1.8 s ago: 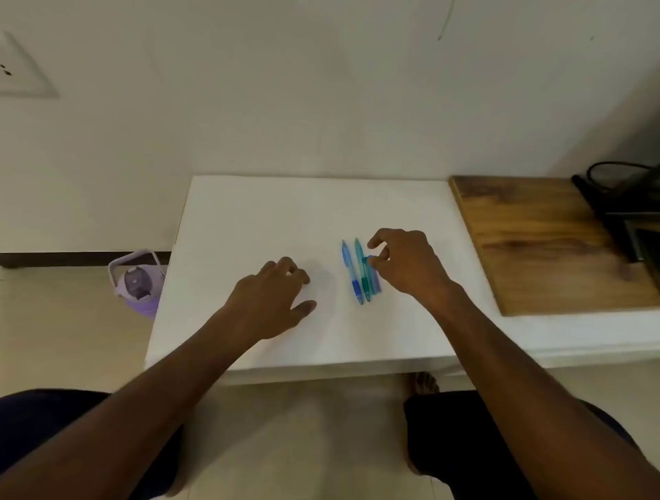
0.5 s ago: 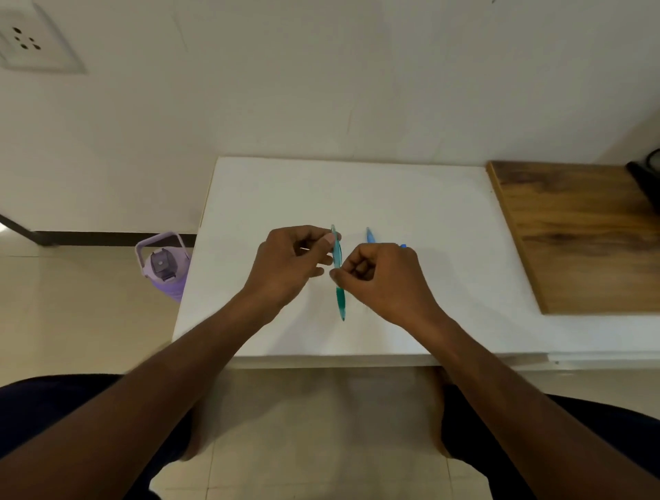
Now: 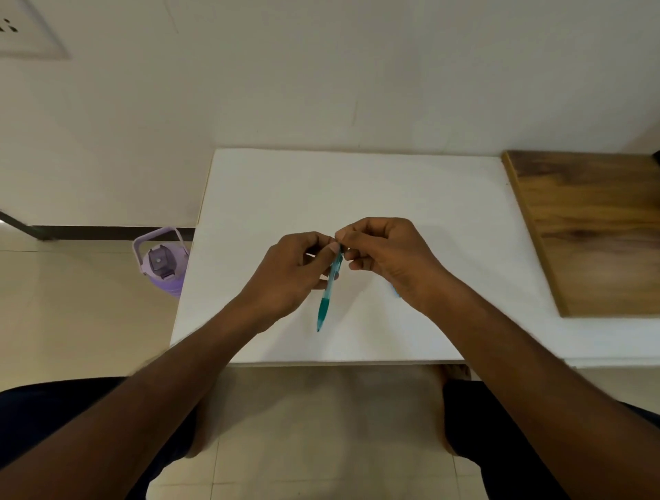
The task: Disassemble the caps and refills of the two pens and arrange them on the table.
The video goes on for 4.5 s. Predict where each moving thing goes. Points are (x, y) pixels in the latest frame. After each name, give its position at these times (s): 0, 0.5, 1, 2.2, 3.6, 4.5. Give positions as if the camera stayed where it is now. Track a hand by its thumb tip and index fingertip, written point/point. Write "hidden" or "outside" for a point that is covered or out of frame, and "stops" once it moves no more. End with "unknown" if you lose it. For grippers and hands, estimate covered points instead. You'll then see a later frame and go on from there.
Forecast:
green mechanical pencil: (330, 287) (320, 286) (305, 291) (328, 297) (318, 309) (318, 309)
green lead refill case: (428, 281) (428, 281) (428, 281) (428, 281) (428, 281) (352, 260)
translucent green pencil cap: (341, 245) (349, 254) (357, 263) (357, 263) (357, 263) hidden
left hand: (333, 241)/(339, 254) (331, 245)/(337, 255) (331, 244)/(324, 246) (339, 258)/(323, 258) (322, 232)/(303, 224) (350, 257)/(343, 253)
right hand: (343, 235)/(338, 239) (361, 203)/(372, 215) (346, 238)/(352, 247) (362, 269)/(379, 270) (407, 263)/(414, 253) (351, 239)/(352, 232)

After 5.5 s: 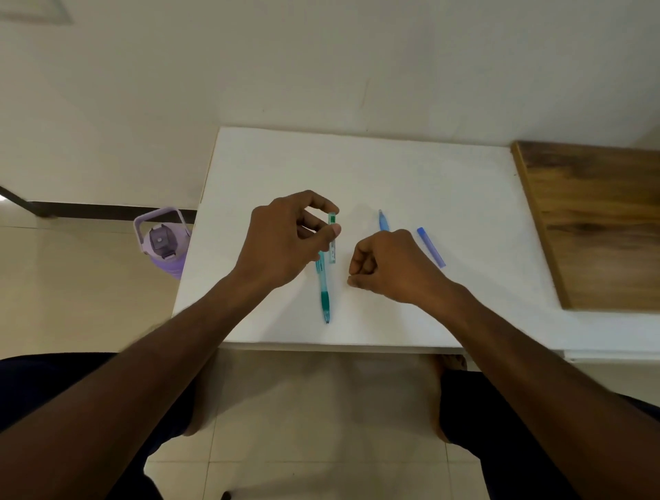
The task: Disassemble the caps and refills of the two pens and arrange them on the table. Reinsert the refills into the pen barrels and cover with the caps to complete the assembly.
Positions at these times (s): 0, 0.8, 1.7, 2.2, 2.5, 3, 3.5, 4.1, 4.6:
green lead refill case: (332, 239) (338, 224) (345, 237) (345, 237) (345, 239) (369, 203) (373, 208) (381, 303) (378, 302)
thin pencil lead: hidden hidden hidden hidden hidden (331, 197) (334, 194) (327, 202) (347, 238)
left hand: (337, 223)/(331, 213) (336, 211)/(332, 218) (261, 190)/(340, 180) (261, 188)/(341, 179) (246, 183)/(333, 173) (291, 188)/(312, 197) (315, 189)/(317, 191) (308, 186)/(307, 190) (345, 230)/(340, 233)
right hand: (346, 277)/(353, 269) (341, 224)/(348, 216) (328, 242)/(332, 229) (329, 241)/(334, 229) (330, 241)/(336, 230) (357, 203)/(360, 194) (361, 207)/(364, 199) (363, 305)/(367, 290) (349, 245)/(350, 237)

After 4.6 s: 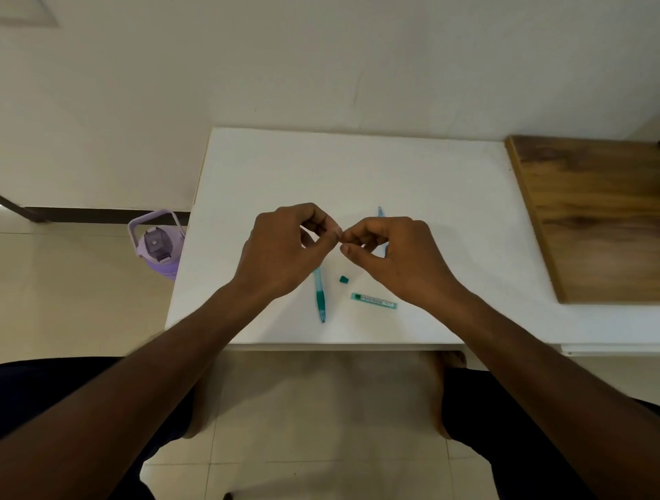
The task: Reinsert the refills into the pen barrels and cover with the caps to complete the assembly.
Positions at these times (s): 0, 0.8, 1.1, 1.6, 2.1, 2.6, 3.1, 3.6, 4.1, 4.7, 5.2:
green mechanical pencil: (319, 286) (315, 253) (323, 233) (326, 235) (326, 235) (319, 230) (319, 230) (330, 227) (328, 227) (323, 234) (324, 243)
tiny pencil eraser: (366, 259) (366, 259) (366, 259) (366, 259) (366, 259) (366, 259) (359, 235) (351, 206) (351, 207) hidden hidden
thin pencil lead: (341, 237) hidden hidden hidden (359, 198) hidden hidden hidden hidden hidden hidden
left hand: (338, 229)/(333, 233) (323, 256)/(314, 251) (330, 238)/(325, 229) (333, 240)/(325, 230) (334, 239)/(324, 230) (335, 222)/(318, 163) (335, 219)/(325, 178) (340, 232)/(340, 204) (336, 229)/(337, 204) (334, 230)/(340, 209) (333, 239)/(345, 226)
right hand: (343, 244)/(344, 236) (360, 205)/(358, 206) (359, 193)/(358, 196) (359, 197)/(358, 199) (354, 206)/(352, 205) (367, 235)/(368, 236) (366, 248)/(369, 250) (357, 200)/(355, 203) (357, 204)/(355, 205) (355, 213)/(357, 216) (356, 234)/(357, 237)

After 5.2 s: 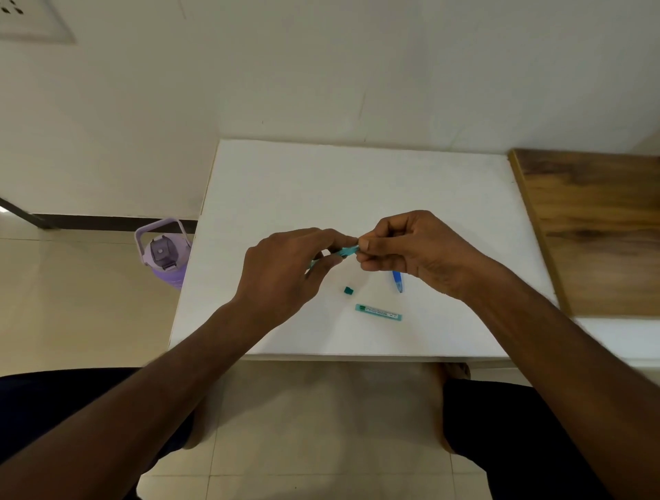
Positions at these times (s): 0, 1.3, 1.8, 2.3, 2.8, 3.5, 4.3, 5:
green mechanical pencil: (332, 257) (305, 237) (309, 246) (322, 255) (328, 244) (330, 266) (319, 280) (319, 280)
green lead refill case: (378, 312) (378, 312) (378, 312) (378, 312) (378, 312) (378, 312) (366, 297) (328, 243)
translucent green pencil cap: (359, 257) (359, 257) (356, 236) (353, 208) (352, 218) (322, 222) hidden hidden
dark green lead case cap: (349, 291) (349, 291) (349, 291) (349, 291) (349, 291) (349, 291) (358, 278) (362, 272)
left hand: (338, 250)/(350, 237) (319, 213)/(308, 182) (333, 225)/(327, 192) (344, 236)/(344, 208) (343, 239)/(345, 218) (328, 247)/(316, 231) (340, 248)/(332, 248) (323, 221)/(325, 221)
right hand: (362, 246)/(362, 249) (366, 245)/(365, 242) (365, 199)/(359, 196) (360, 203)/(362, 200) (355, 213)/(356, 206) (369, 249)/(368, 248) (356, 293)/(362, 286) (358, 269)/(358, 260)

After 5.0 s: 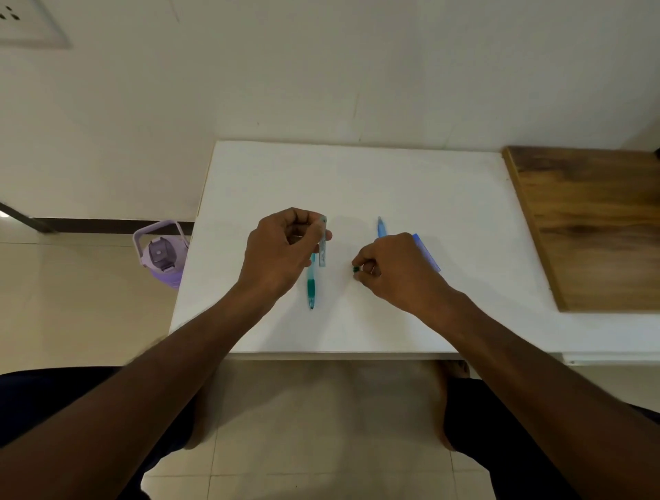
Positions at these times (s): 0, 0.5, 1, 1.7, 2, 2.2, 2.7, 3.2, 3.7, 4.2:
green lead refill case: (323, 241) (333, 236) (340, 250) (342, 269) (316, 255) stops
purple-blue lead refill case: (427, 253) (427, 253) (427, 253) (427, 253) (427, 253) (427, 253) (392, 244) (337, 270) (337, 266) (334, 256)
dark green lead case cap: (356, 269) (354, 223) (352, 242) (343, 245) (321, 231) stops
blue lead case cap: (416, 237) (416, 237) (416, 237) (416, 237) (416, 237) (407, 233) (384, 221) (345, 249) hidden hidden
left hand: (318, 220)/(321, 220) (335, 236)/(336, 231) (339, 250)/(340, 241) (314, 226)/(307, 221) (314, 231)/(310, 230) (319, 227)/(313, 229) (331, 240)/(330, 242) (344, 254)/(341, 257) (340, 253)/(341, 253) (339, 244)/(337, 242)
right hand: (354, 267)/(353, 258) (357, 226)/(360, 223) (355, 245)/(358, 239) (342, 250)/(347, 243) (396, 200)/(398, 201) (413, 229)/(423, 226) (386, 226)/(387, 221) (346, 239)/(344, 245) (364, 255)/(365, 255) (361, 273)/(359, 275)

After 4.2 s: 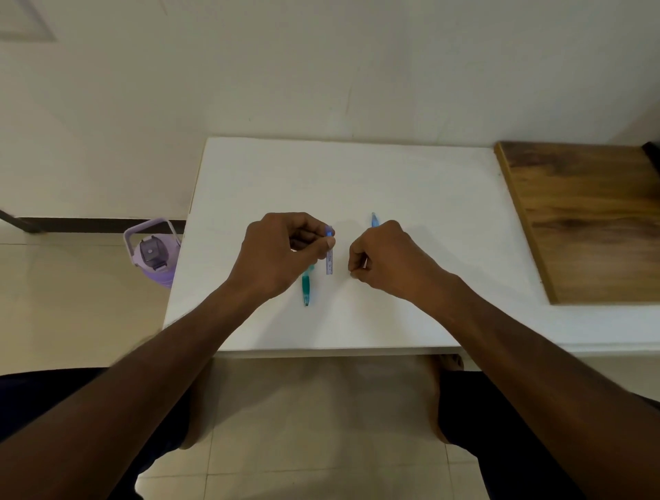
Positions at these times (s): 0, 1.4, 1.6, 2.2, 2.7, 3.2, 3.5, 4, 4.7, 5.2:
blue mechanical pencil: (374, 221) (345, 254) (338, 250) (328, 261) (338, 228) (347, 236) (347, 289) (369, 281) (376, 292) (376, 292)
purple-blue lead refill case: (329, 252) (339, 293) (339, 293) (339, 293) (339, 293) (339, 293) (339, 293) (339, 293) (339, 261) (351, 208)
translucent blue pencil cap: (373, 214) (329, 211) (327, 205) (359, 232) (386, 253) (386, 253) (386, 253) hidden hidden hidden
left hand: (333, 240)/(331, 238) (333, 208)/(333, 206) (334, 208)/(336, 216) (348, 226)/(340, 235) (336, 227)/(338, 223) (347, 234)/(346, 233) (360, 250)/(354, 252) (361, 244)/(350, 250) (345, 258)/(330, 273) (331, 193)/(337, 209)
right hand: (356, 269)/(353, 270) (341, 250)/(337, 248) (338, 247)/(338, 241) (386, 206)/(384, 209) (363, 210)/(360, 218) (375, 199)/(370, 205) (368, 243)/(377, 245) (358, 267)/(361, 251) (356, 238)/(361, 242) (340, 211)/(338, 197)

